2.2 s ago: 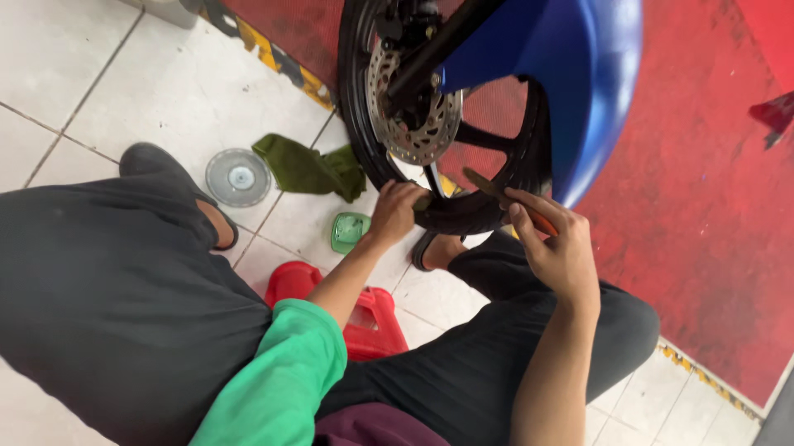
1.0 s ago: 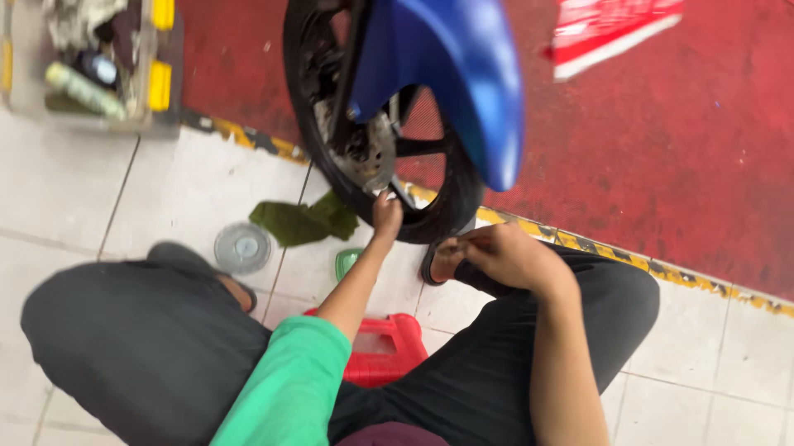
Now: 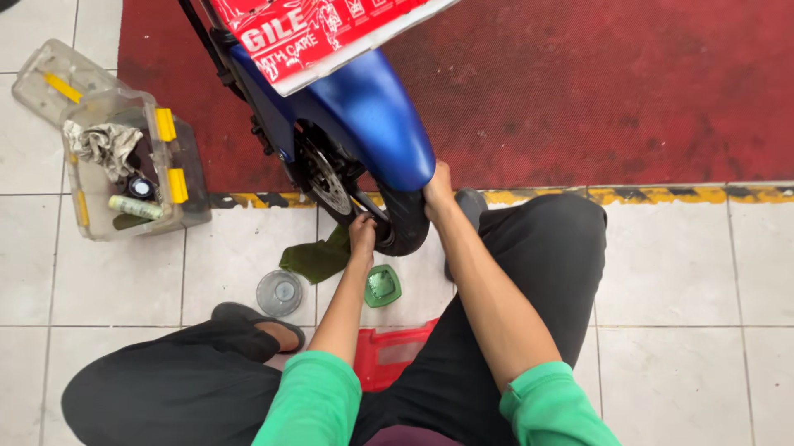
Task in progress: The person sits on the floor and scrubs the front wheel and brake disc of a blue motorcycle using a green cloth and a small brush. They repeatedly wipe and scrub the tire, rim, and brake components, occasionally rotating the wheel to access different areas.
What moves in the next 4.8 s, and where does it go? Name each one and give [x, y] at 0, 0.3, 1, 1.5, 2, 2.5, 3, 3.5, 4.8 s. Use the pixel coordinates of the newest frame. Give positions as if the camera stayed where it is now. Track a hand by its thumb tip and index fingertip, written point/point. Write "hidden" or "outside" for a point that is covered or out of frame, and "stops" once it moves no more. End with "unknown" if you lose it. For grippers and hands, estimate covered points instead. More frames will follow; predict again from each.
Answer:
folded dark green scrubbing cloth: hidden [320, 242] [321, 189] [311, 191] [317, 202] [327, 215] [335, 226] [342, 235] [397, 198]
black motorcycle front wheel with brake disc: [354, 176] [353, 178] [350, 176] [353, 178] [347, 176] [340, 156] [333, 155] [333, 153] [339, 157]
left hand: [377, 217]/[381, 207] [327, 240]/[316, 229] [323, 192]/[319, 175] [309, 191]/[300, 182] [318, 204]/[304, 199] [345, 136]/[339, 126] [366, 159]/[368, 162] [354, 237]/[346, 236] [406, 189]/[415, 195]
right hand: [413, 141]/[404, 139] [399, 155]/[386, 161] [401, 157]/[388, 161] [400, 164]/[388, 171] [407, 153]/[394, 156] [420, 138]/[407, 135] [419, 128]/[401, 132] [435, 127]/[413, 144] [460, 133]/[454, 135]

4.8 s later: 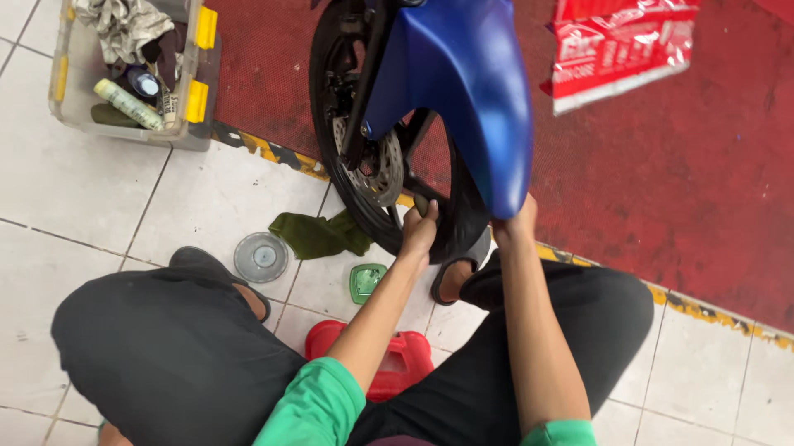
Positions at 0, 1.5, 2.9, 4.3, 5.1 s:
folded dark green scrubbing cloth: [422, 206] [383, 159] [367, 151] [370, 149] [361, 150]
left hand: [436, 201]/[440, 209] [385, 164]/[381, 146] [369, 157]/[364, 139] [369, 154]/[363, 139] [362, 159]/[355, 136]
right hand: [513, 172]/[503, 170] [419, 146]/[421, 139] [409, 117]/[413, 122] [407, 122]/[411, 134] [404, 145]/[410, 135]

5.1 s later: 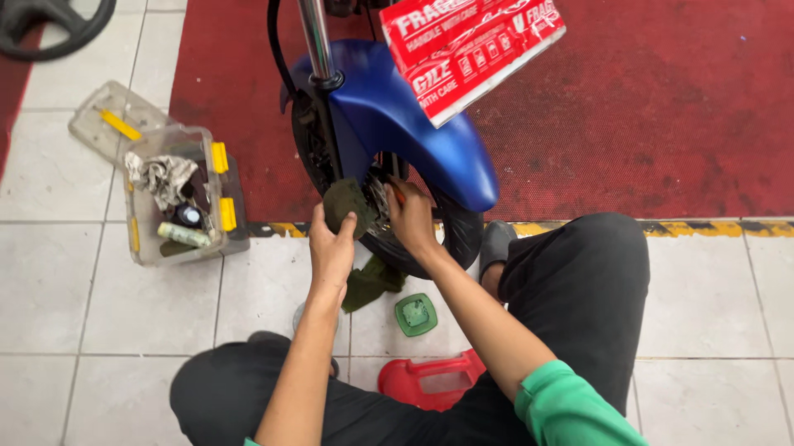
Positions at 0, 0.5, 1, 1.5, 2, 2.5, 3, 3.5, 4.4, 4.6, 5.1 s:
small brush with orange handle: [397, 193] [425, 230] [408, 223] [459, 264] [561, 175] [575, 163] hidden hidden [487, 289] [511, 257] [522, 243]
folded dark green scrubbing cloth: [349, 206] [338, 210] [332, 214] [406, 256] hidden hidden hidden hidden [407, 234] [437, 215] [431, 222]
left hand: [351, 212]/[341, 197] [342, 218]/[334, 203] [337, 219]/[329, 205] [408, 254]/[397, 254] [437, 235]/[430, 212] [424, 244]/[422, 236] [413, 277]/[413, 262] [378, 306]/[377, 289] [415, 238]/[399, 232] [439, 228]/[427, 200] [430, 244]/[410, 213]
right hand: [386, 187]/[389, 177] [417, 226]/[417, 227] [403, 221]/[405, 212] [461, 265]/[464, 267] [572, 167]/[561, 172] [585, 149]/[575, 155] [458, 230]/[458, 235] [471, 202]/[475, 204] [481, 217]/[472, 207] [514, 176]/[495, 169] [541, 172]/[518, 166]

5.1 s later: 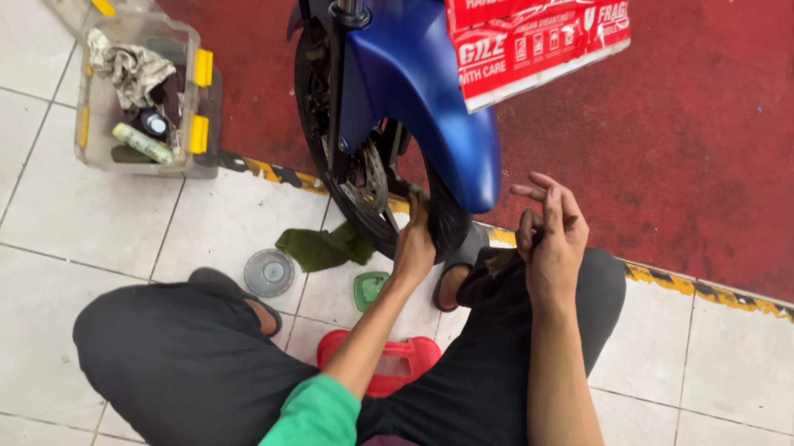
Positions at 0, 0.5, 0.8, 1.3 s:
left hand: [412, 226]/[400, 188] [403, 221]/[410, 207] [374, 165]/[373, 134] [378, 177]/[370, 160]
right hand: [554, 189]/[532, 176] [544, 195]/[503, 187] [515, 204]/[482, 195] [495, 213]/[467, 207]

